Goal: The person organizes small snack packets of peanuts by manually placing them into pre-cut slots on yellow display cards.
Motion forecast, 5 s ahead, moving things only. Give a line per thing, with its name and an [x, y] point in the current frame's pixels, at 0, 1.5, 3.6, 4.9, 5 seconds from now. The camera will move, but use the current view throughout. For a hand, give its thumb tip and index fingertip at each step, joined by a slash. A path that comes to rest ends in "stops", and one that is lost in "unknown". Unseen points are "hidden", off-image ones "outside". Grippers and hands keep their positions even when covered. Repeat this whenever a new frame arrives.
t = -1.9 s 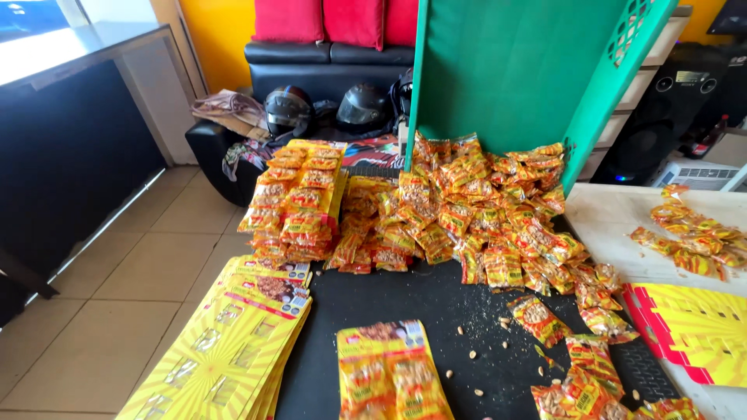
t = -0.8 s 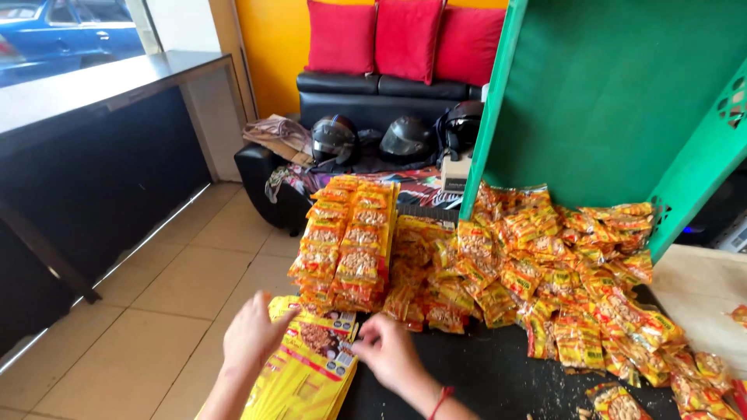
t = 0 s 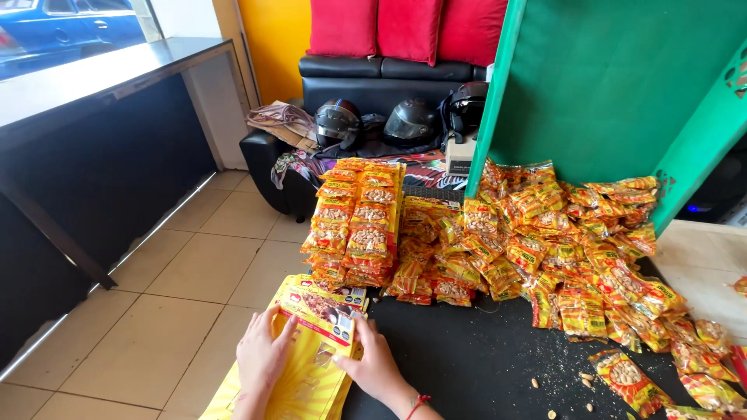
yellow slotted display card: [294, 362] [228, 348] [440, 400] stops
orange peanut packet: hidden hidden hidden [545, 333] [524, 379]
left hand: [293, 316]/[282, 310] [259, 375]/[257, 335] outside unknown
right hand: [330, 356]/[341, 334] [394, 374]/[408, 317] outside [547, 336]/[541, 334] [530, 379]/[523, 364]

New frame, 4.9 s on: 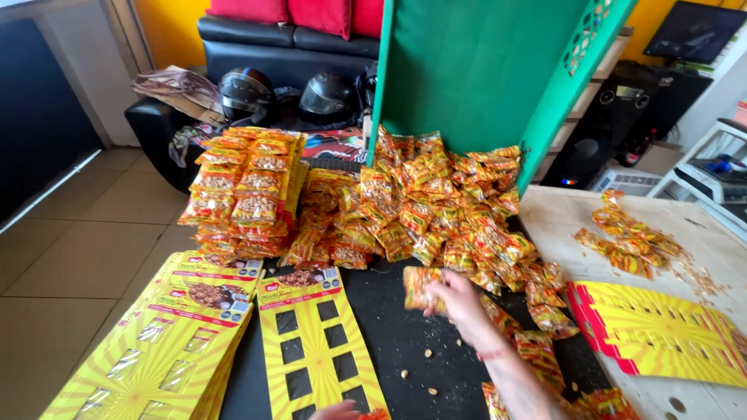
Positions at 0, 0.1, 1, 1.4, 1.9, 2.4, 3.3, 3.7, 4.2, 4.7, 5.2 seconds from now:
orange peanut packet: [424, 288] [402, 329] outside [361, 419] [358, 417] hidden hidden [358, 415] stops
orange peanut packet: hidden hidden hidden hidden [466, 270] [377, 381] [362, 417] [348, 373] [343, 378] stops
orange peanut packet: hidden hidden hidden hidden hidden hidden hidden hidden [435, 256] [385, 350] [344, 392]
right hand: [426, 290]/[423, 290] [406, 328]/[403, 317] [363, 389]/[363, 390] [392, 341]/[394, 336] [451, 289]/[461, 283] [387, 373]/[392, 356] [356, 383]/[357, 382] [373, 310]/[375, 303] [432, 264]/[442, 265] [404, 340]/[397, 337] [405, 344]/[393, 356]

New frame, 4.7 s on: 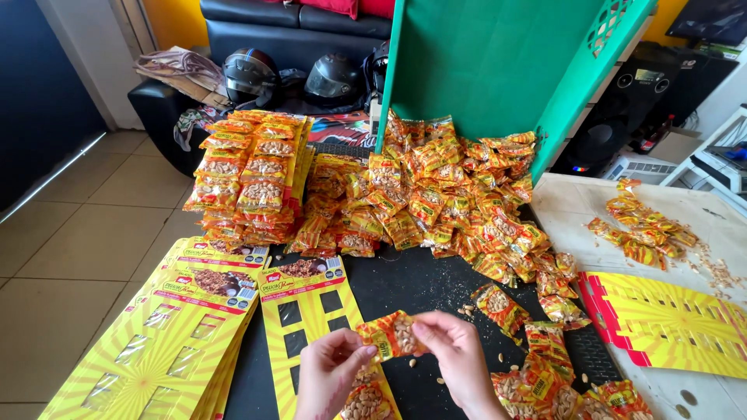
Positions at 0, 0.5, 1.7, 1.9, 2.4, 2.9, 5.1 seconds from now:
orange peanut packet: [392, 336] [351, 377] [346, 328] stops
orange peanut packet: hidden hidden [381, 273] [362, 329] [338, 317] [337, 294] [337, 294]
left hand: [377, 345]/[370, 351] [341, 351]/[342, 357] [366, 312]/[360, 288] [351, 306]/[352, 307] [313, 300]/[311, 289] [353, 346]/[343, 326] unknown
right hand: [413, 327]/[405, 324] [414, 331]/[401, 342] [390, 279]/[412, 271] [372, 321]/[380, 295] [340, 292]/[344, 294] [401, 291]/[406, 277] [465, 291]/[472, 276]

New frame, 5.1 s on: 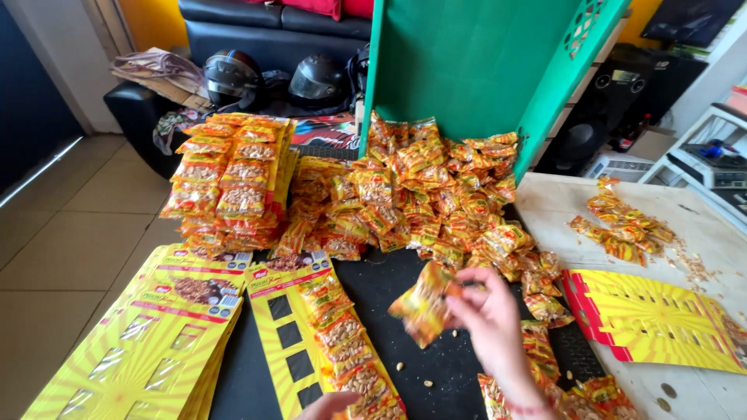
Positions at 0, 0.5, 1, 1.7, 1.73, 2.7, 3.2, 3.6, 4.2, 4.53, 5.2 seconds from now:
orange peanut packet: [426, 303] [351, 406] outside [308, 406] [308, 405] hidden hidden hidden hidden hidden hidden
orange peanut packet: hidden hidden hidden [445, 263] [442, 266] [309, 415] [303, 378] [297, 381] hidden hidden hidden
orange peanut packet: hidden hidden hidden hidden hidden hidden hidden [424, 242] [354, 352] [334, 378] [286, 355]
right hand: [447, 301]/[454, 286] outside/[398, 416] [317, 414]/[317, 412] [440, 275]/[445, 266] [439, 277]/[442, 270] outside [310, 336]/[310, 339] [422, 263]/[414, 250] [371, 340]/[361, 341] [347, 370]/[351, 362] [286, 321]/[278, 321]

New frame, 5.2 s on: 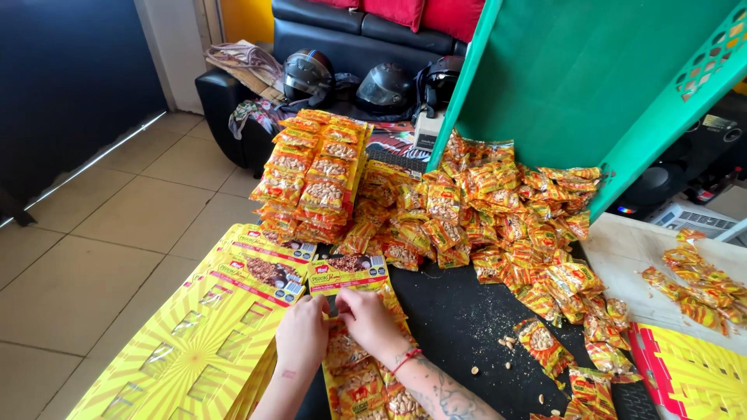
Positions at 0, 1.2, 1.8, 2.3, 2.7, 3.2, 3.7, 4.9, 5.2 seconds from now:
yellow slotted display card: [364, 344] [364, 344] [364, 344] [357, 299] [332, 131] [320, 155] stops
yellow slotted display card: [201, 346] [201, 346] [201, 346] [201, 346] [201, 346] [218, 298] [206, 339] [201, 346] [235, 338]
orange peanut packet: [343, 343] [359, 393] hidden hidden hidden hidden hidden hidden hidden
orange peanut packet: hidden [348, 352] [343, 320] hidden hidden hidden hidden hidden hidden
left hand: [327, 324]/[326, 315] [352, 347]/[351, 360] [331, 295]/[309, 277] [308, 245]/[273, 249] [260, 132]/[236, 113] unknown
right hand: [347, 310]/[342, 309] [362, 347]/[364, 350] [368, 296]/[382, 281] [395, 344]/[411, 301] [354, 137]/[376, 120] [307, 255]/[317, 248] [273, 313]/[298, 282] [250, 373]/[261, 288] [251, 377]/[258, 286]

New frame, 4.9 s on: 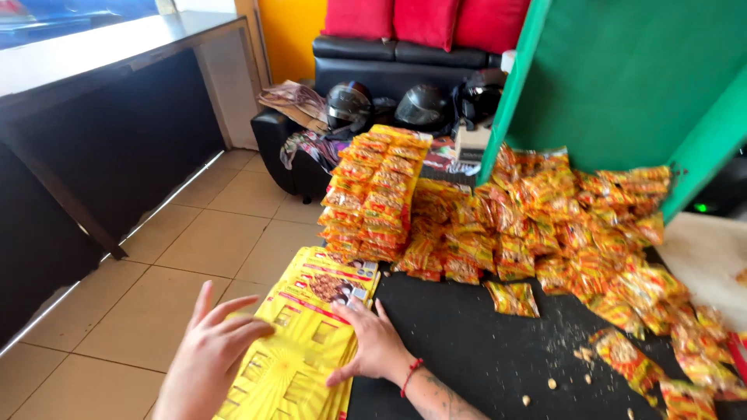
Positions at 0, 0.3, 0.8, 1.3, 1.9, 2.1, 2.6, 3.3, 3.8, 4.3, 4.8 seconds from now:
yellow slotted display card: [292, 356] [329, 349] [389, 337] [448, 325] [471, 350] [460, 353] stops
orange peanut packet: hidden hidden hidden hidden [639, 307] [566, 352] outside outside outside outside outside
right hand: [330, 383]/[331, 304] [334, 386]/[329, 303] [339, 380]/[327, 314] [501, 412]/[490, 365] [651, 320]/[652, 311] [594, 358]/[620, 348] outside/[507, 409] outside [485, 413]/[496, 417] [482, 410]/[498, 411] [491, 417]/[508, 414]

